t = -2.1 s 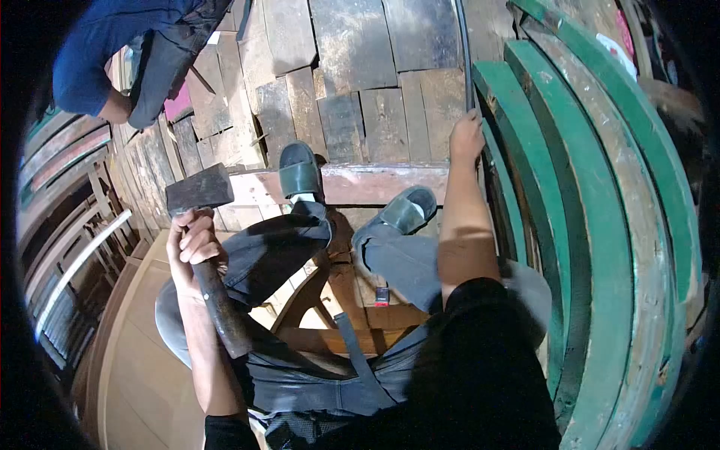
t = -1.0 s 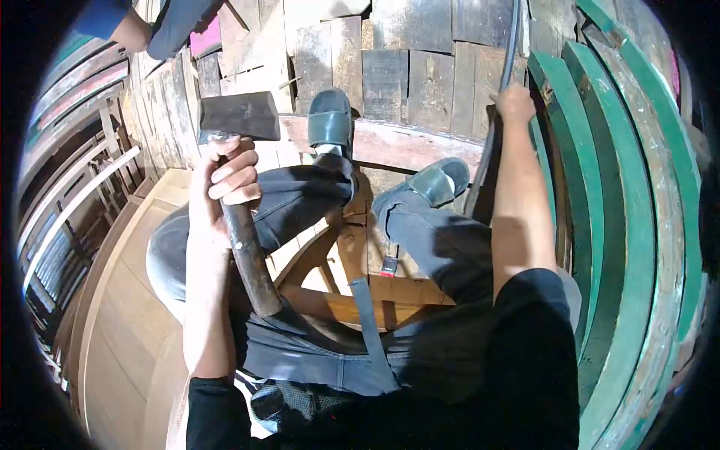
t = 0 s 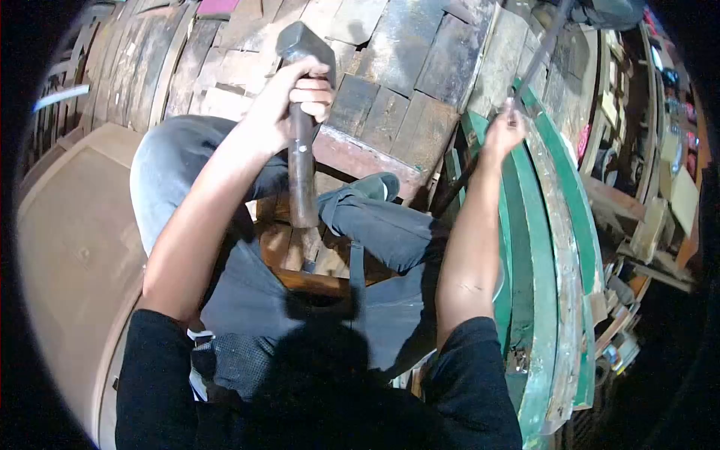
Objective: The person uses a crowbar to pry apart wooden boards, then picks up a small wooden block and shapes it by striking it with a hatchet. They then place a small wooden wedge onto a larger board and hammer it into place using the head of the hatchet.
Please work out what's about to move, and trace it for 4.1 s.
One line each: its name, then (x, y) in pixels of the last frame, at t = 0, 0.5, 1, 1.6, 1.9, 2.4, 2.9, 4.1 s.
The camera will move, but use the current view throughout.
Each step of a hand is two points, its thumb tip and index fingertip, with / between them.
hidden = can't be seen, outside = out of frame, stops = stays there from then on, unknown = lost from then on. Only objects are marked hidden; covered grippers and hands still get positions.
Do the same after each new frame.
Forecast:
hatchet with wooden handle: (302, 112) (308, 128) (297, 116) (303, 73) (312, 63) (277, 92) (270, 80) (272, 163)
long steel crowbar: (512, 103) (540, 185) (417, 359) (400, 415) (421, 423) (421, 398) (447, 402) outside
left hand: (321, 62)/(309, 75) (299, 40)/(281, 57) (245, 13)/(226, 41) (245, 20)/(230, 44) (252, 21)/(239, 44) (162, 38)/(148, 73) (152, 39)/(140, 82) (248, 91)/(229, 114)
right hand: (506, 102)/(497, 116) (630, 162)/(589, 210) (441, 345)/(405, 346) outside/(414, 425) outside outside outside/(510, 435) outside

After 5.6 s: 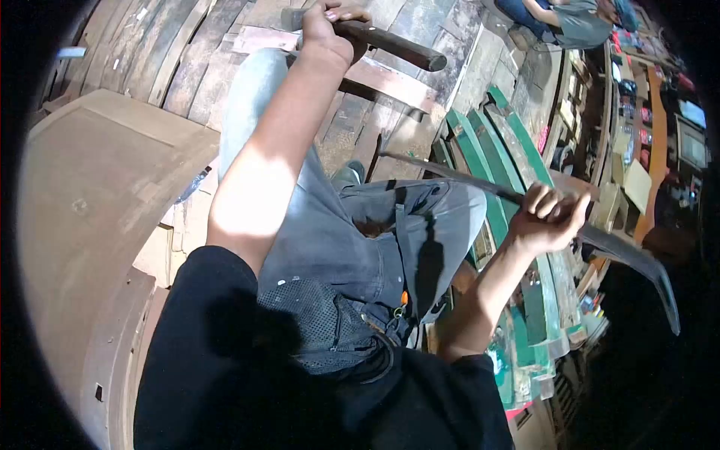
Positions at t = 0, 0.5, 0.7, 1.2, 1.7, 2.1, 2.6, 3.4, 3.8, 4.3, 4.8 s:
hatchet with wooden handle: (360, 34) (357, 36) (357, 36) (376, 45) (373, 49) (370, 51) (378, 64) (375, 73) (376, 74) (369, 62) (377, 73)
long steel crowbar: (529, 202) (536, 97) (532, 157) (457, 253) (539, 139) (537, 129) (478, 222) (510, 214) (503, 229) (557, 98) (451, 258)
left hand: (331, 3)/(314, 20) (337, 4)/(320, 21) (339, 7)/(323, 23) (354, 17)/(339, 32) (353, 23)/(339, 34) (357, 21)/(342, 36) (363, 30)/(353, 43) (365, 39)/(355, 50) (369, 41)/(353, 54) (363, 30)/(347, 46) (369, 42)/(355, 53)
right hand: (590, 197)/(562, 218) (586, 72)/(576, 98) (577, 149)/(554, 168) (488, 272)/(466, 276) (576, 123)/(562, 136) (571, 111)/(559, 126) (509, 226)/(486, 238) (531, 196)/(510, 207) (528, 220)/(505, 228) (592, 82)/(583, 96) (481, 283)/(462, 287)

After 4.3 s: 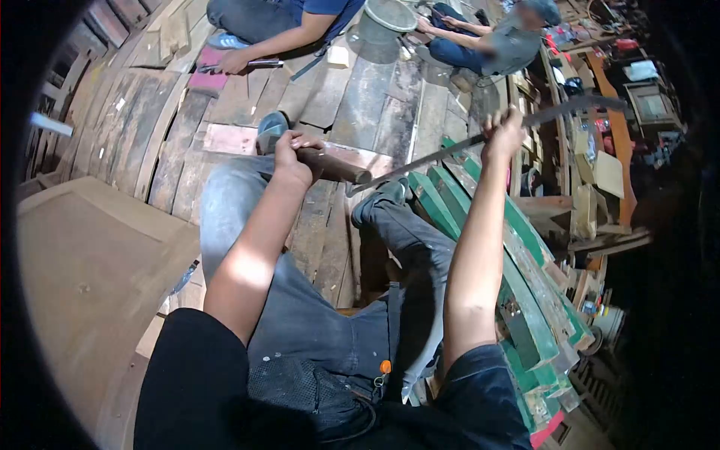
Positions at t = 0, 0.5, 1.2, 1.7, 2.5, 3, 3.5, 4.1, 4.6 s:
hatchet with wooden handle: (309, 157) (318, 165) (307, 154) (315, 166) (311, 158) (318, 167) (310, 158) (321, 169) (313, 161)
long steel crowbar: (484, 137) (418, 315) (478, 128) (435, 311) (490, 155) (414, 315) (478, 135) (413, 306) (467, 139)
right hand: (513, 107)/(507, 124) (450, 331)/(434, 338) (503, 94)/(497, 113) (471, 322)/(450, 331) (515, 132)/(507, 149) (443, 328)/(430, 335) (495, 104)/(486, 127) (447, 319)/(431, 330) (490, 108)/(478, 130)

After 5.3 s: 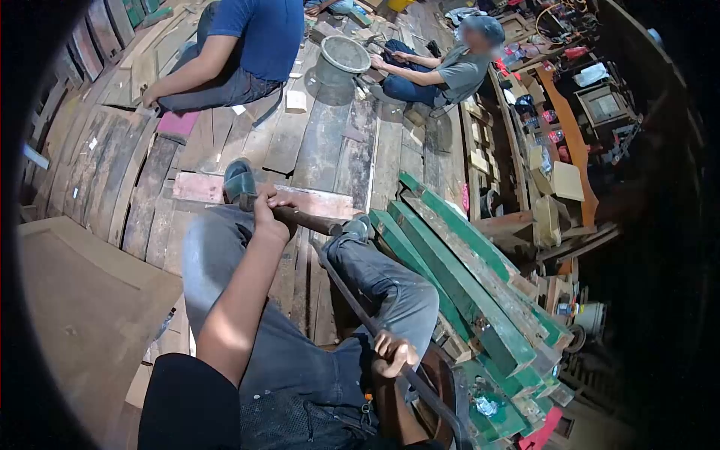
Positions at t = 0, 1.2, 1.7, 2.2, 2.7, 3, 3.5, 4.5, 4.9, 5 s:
long steel crowbar: (380, 340) (378, 339) (408, 192) (393, 274) (406, 277) (426, 169) (399, 321) (434, 197) (388, 329) (378, 335)
left hand: (275, 188)/(267, 203) (271, 188)/(264, 202) (265, 186)/(260, 201) (261, 182)/(257, 195) (270, 187)/(266, 200) (271, 184)/(264, 196) (273, 188)/(266, 203) (268, 179)/(261, 193) (272, 185)/(265, 198) (273, 185)/(266, 199)
right hand: (406, 344)/(394, 356) (413, 349)/(399, 360) (427, 161)/(416, 180) (416, 256)/(404, 274) (440, 259)/(426, 268) (451, 140)/(441, 155) (439, 319)/(423, 327) (463, 169)/(457, 184) (413, 330)/(403, 339) (400, 339)/(394, 348)

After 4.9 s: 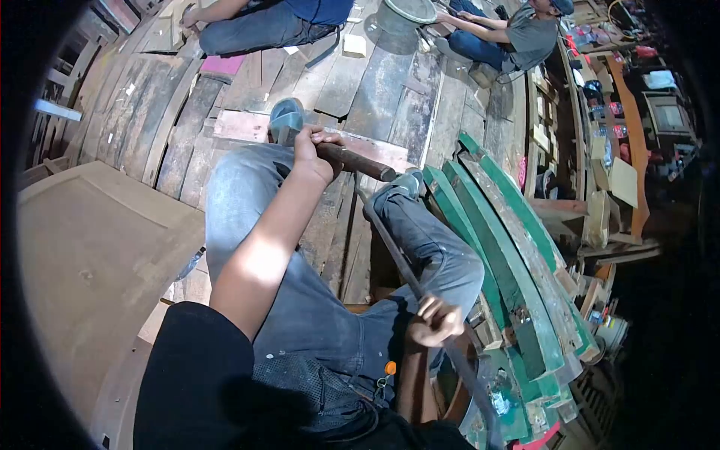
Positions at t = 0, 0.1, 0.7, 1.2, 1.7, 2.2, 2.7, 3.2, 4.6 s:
long steel crowbar: (428, 306) (416, 311) (500, 137) (457, 292) (482, 228) (477, 126) (416, 302) (516, 209) (518, 254)
right hand: (455, 314)/(442, 320) (439, 321)/(429, 328) (531, 110)/(522, 123) (494, 293)/(474, 303) (516, 208)/(497, 222) (504, 91)/(491, 107) (433, 304)/(421, 313) (561, 196)/(545, 213) (545, 274)/(537, 265)

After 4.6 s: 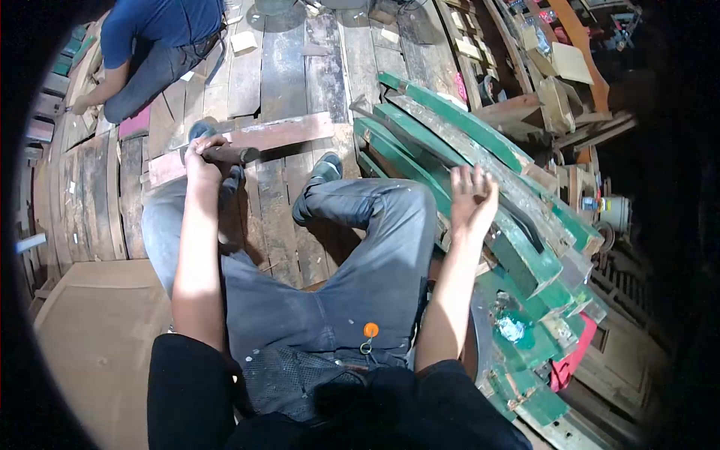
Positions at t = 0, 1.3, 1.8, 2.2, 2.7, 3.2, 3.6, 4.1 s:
long steel crowbar: (456, 166) (466, 167) (460, 175) (455, 140) (461, 145) (469, 149) (466, 148) (449, 158)
right hand: (494, 177)/(484, 171) (453, 161)/(464, 152) (448, 170)/(460, 165) (464, 140)/(464, 136) (484, 150)/(492, 145) (493, 159)/(495, 157) (492, 155)/(493, 156) (473, 165)/(475, 157)

